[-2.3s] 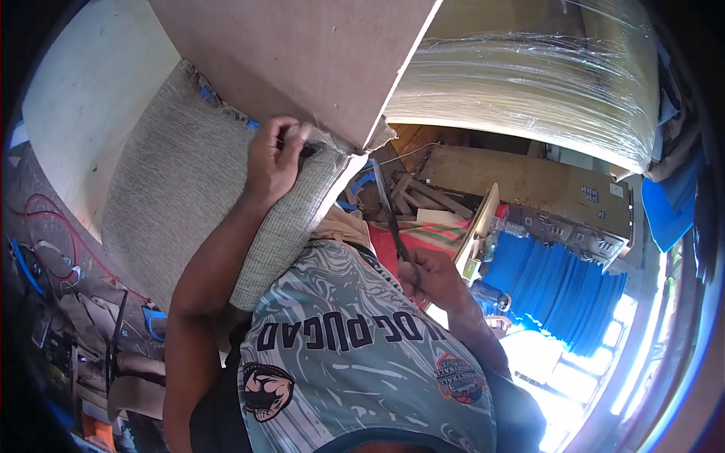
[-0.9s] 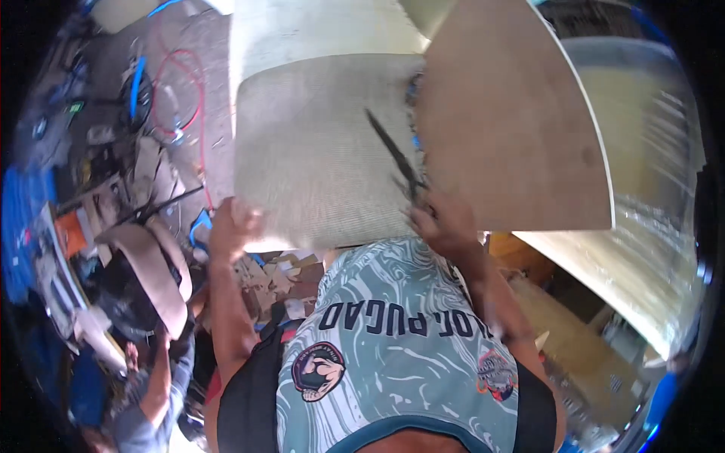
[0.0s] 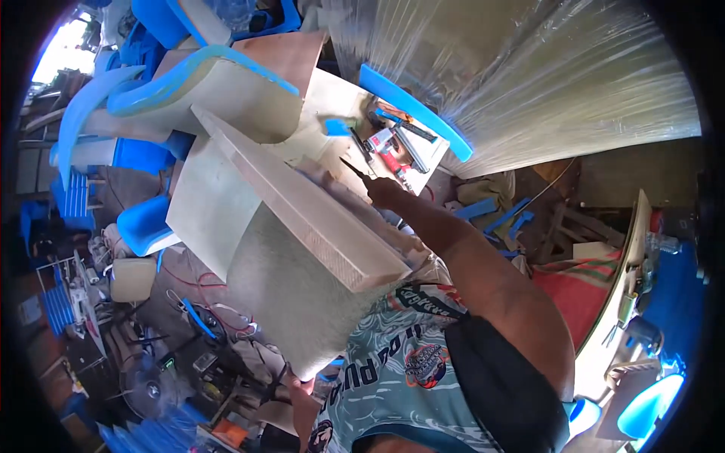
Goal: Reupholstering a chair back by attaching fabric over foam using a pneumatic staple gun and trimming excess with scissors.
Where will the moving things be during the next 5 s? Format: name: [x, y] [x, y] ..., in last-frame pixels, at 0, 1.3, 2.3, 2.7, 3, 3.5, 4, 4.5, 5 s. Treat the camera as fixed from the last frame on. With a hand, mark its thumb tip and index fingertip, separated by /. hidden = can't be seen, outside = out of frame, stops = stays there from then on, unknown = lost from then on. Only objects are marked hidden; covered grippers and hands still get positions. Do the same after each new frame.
plywood chair with grey fabric-covered back: [300, 260] [273, 305] [253, 287] [257, 279] [251, 285] [257, 286] [262, 297] [255, 305] [269, 315]
left hand: [287, 363]/[293, 355] [228, 358]/[221, 353] [236, 250]/[224, 231] [258, 225]/[257, 197] [254, 216]/[250, 189] [260, 208]/[255, 180] [264, 223]/[258, 190] [217, 207]/[215, 185] [258, 214]/[250, 198]
right hand: [372, 193]/[366, 180] [254, 239]/[271, 219] [275, 209]/[271, 202] [274, 192]/[264, 180] [280, 216]/[273, 209] [281, 213]/[278, 207] [268, 186]/[265, 189] [277, 232]/[273, 204] [292, 264]/[296, 247]

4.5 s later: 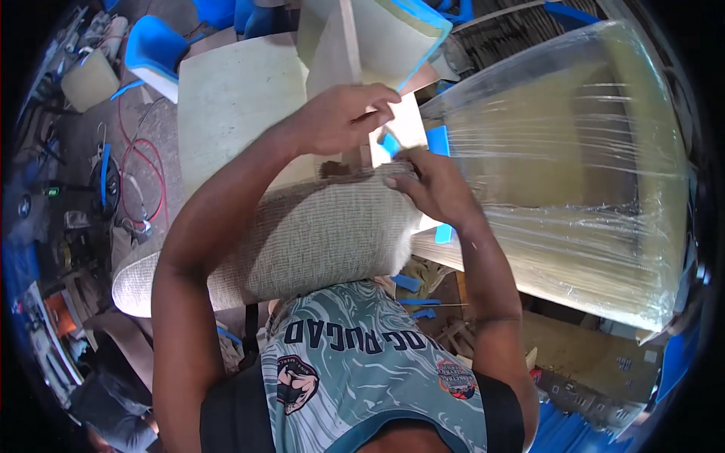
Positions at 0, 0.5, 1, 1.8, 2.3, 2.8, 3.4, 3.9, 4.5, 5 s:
plywood chair with grey fabric-covered back: [294, 221] [301, 241] [301, 248] [283, 252] [316, 243] [330, 242] [326, 226] [353, 218] [357, 209] [326, 200]
left hand: [389, 124]/[397, 109] [393, 160]/[400, 145] [402, 164]/[401, 152] [378, 189]/[377, 180] [393, 189]/[390, 187] [365, 210]/[363, 180] [368, 213]/[363, 175] [366, 212]/[377, 201] [361, 177]/[343, 163] [341, 156]/[324, 134]
right hand: [394, 186]/[402, 165] [382, 218]/[395, 209] [388, 224]/[381, 213] [388, 234]/[371, 226] [410, 261]/[425, 254] [387, 228]/[393, 217] [377, 205]/[392, 190] [405, 229]/[412, 223] [395, 185]/[406, 181] [393, 203]/[403, 202]

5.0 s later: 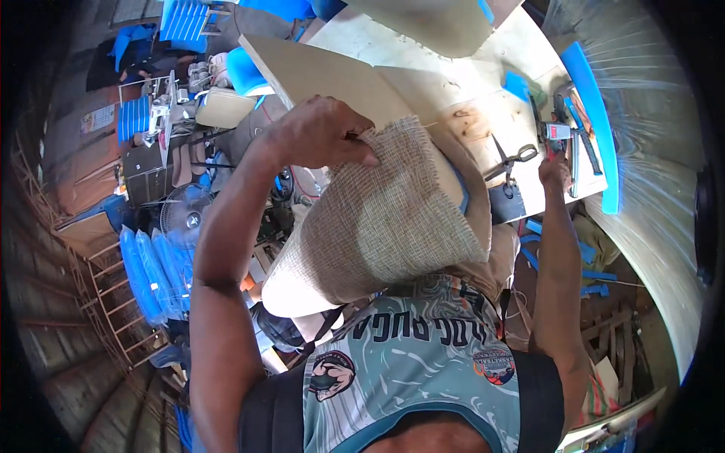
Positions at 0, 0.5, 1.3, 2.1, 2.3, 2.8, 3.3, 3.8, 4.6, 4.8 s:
plywood chair with grey fabric-covered back: [362, 215] [363, 207] [356, 226] [371, 231] [357, 225] [383, 228] [363, 233] [346, 250] [355, 239] [363, 234]
red and silver pneumatic staple gun: [558, 140] [582, 184] [416, 181] [416, 173] [415, 176] [563, 170] [533, 140] hidden hidden hidden
left hand: [375, 161]/[350, 142] [376, 146]/[364, 129] [389, 123]/[388, 117] [396, 95]/[395, 87] [361, 62]/[377, 64] [325, 225]/[312, 198] [343, 251]/[312, 231] [298, 277]/[282, 272] [272, 285]/[273, 277] [291, 286]/[275, 276]
right hand: [546, 158]/[560, 155] [603, 182]/[577, 192] [451, 144]/[435, 173] [440, 130]/[426, 152] [442, 135]/[431, 157] [554, 193]/[567, 177] [532, 158]/[537, 137] [458, 158]/[466, 135] [500, 159]/[496, 140] [497, 174]/[496, 147]

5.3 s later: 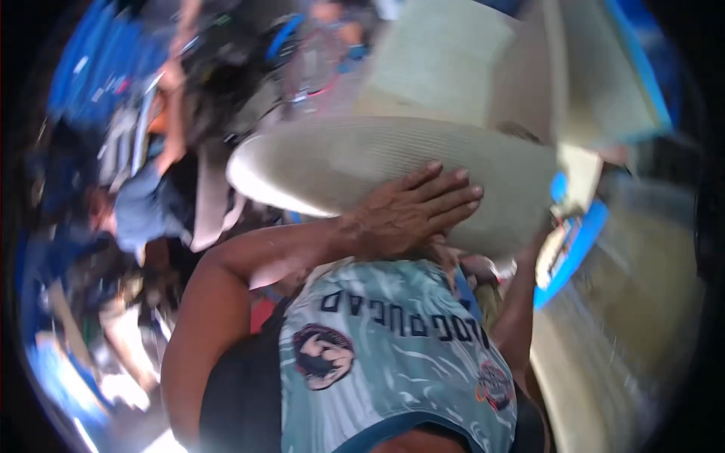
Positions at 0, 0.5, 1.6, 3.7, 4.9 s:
plywood chair with grey fabric-covered back: [419, 159] [456, 175] [454, 185] [422, 204] [426, 184]
left hand: [438, 249]/[470, 207] [506, 231]/[542, 212] [567, 201]/[568, 183] [383, 157]/[426, 183] [347, 182]/[349, 142]
right hand: [527, 214]/[533, 201] [563, 193]/[556, 201] [550, 206]/[550, 211] [547, 211]/[537, 219] [520, 182]/[509, 179]

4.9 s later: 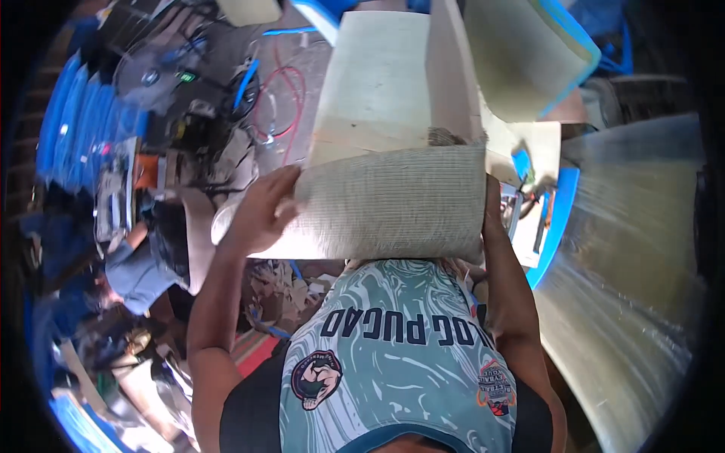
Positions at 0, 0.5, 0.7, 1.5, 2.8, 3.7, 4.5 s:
plywood chair with grey fabric-covered back: [379, 193] [389, 211] [378, 221] [390, 186] [418, 202] [377, 179] [381, 163]
red and silver pneumatic staple gun: [510, 207] [510, 207] [510, 207] [510, 207] [481, 200] [496, 214] [496, 201]
left hand: [305, 204]/[301, 170] [364, 207]/[372, 175] [366, 181]/[384, 191] [487, 156]/[489, 116] [461, 179]/[447, 165] [429, 172]/[426, 166] [452, 160]/[452, 155]
right hand: [476, 170]/[463, 170] [481, 185]/[465, 184] [486, 199]/[471, 193] [489, 160]/[469, 172] [474, 207]/[485, 210] [531, 214]/[506, 216] [522, 196]/[499, 200]

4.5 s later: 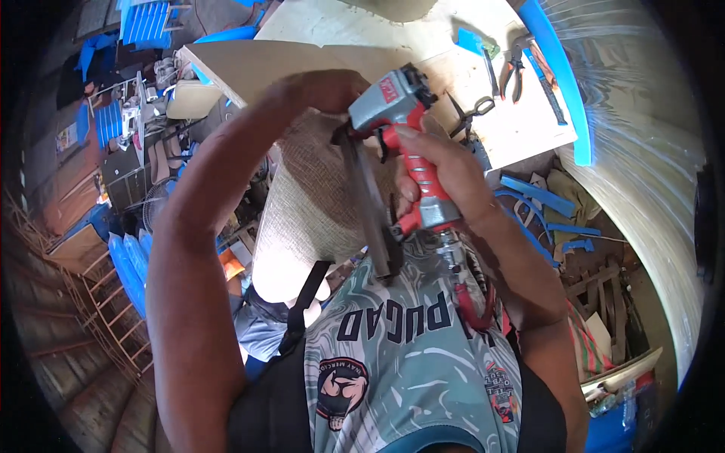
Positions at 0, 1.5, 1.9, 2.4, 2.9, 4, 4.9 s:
plywood chair with grey fabric-covered back: [312, 181] [322, 224] [323, 225] [322, 188] [357, 184] [353, 172] [338, 189]
red and silver pneumatic staple gun: [402, 145] [504, 84] [496, 83] stops
left hand: [367, 123]/[374, 112] [337, 261]/[300, 248] [293, 278]/[267, 269] [259, 260]/[250, 252] [279, 274]/[276, 258] [284, 263]/[278, 255] [397, 152]/[351, 125]
right hand: [405, 130]/[391, 150] [498, 111]/[498, 89] [467, 85]/[462, 82] [431, 119]/[432, 117] [471, 74]/[477, 80] [478, 66]/[468, 62] [413, 124]/[406, 97]

